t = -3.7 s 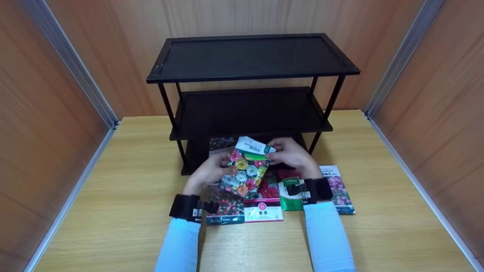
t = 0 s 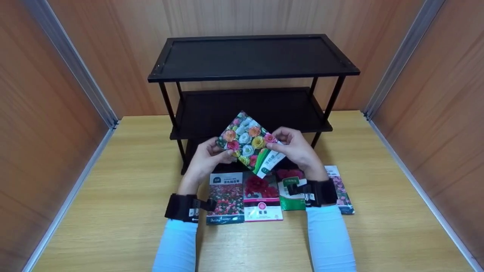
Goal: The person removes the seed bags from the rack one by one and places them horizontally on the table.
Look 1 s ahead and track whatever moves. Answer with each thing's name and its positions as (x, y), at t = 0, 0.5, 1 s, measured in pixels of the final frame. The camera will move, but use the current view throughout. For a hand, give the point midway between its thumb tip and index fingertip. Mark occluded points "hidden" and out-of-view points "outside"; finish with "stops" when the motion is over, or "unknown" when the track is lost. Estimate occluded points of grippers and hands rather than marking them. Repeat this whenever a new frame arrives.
seed packet with multicolored rose-like flowers: (251, 144) (250, 154) (252, 152)

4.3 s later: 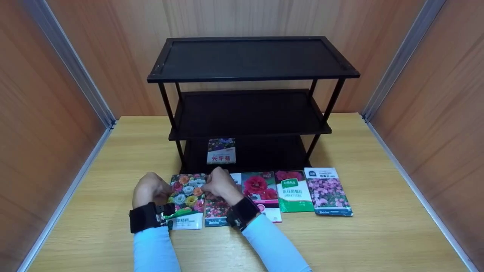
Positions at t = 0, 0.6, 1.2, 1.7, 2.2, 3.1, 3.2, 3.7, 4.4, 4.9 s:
left hand: (167, 193) (168, 194) (168, 195) (171, 181) (201, 147) (200, 142) (201, 144) (206, 157) (206, 158) (213, 159)
right hand: (200, 191) (201, 192) (202, 192) (207, 179) (236, 147) (236, 142) (236, 142) (238, 145) (231, 147) (237, 146)

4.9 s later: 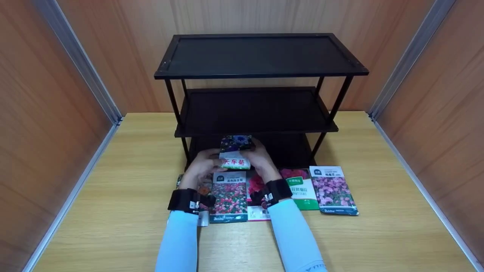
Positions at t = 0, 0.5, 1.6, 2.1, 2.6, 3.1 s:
blue cornflower seed packet: (235, 150) (230, 152) (213, 163) (197, 171) (172, 176) (156, 188)
left hand: (218, 156) (214, 151) (195, 160) (179, 168) (151, 173) (135, 186)
right hand: (242, 144) (236, 144) (225, 157) (211, 166) (185, 174) (170, 186)

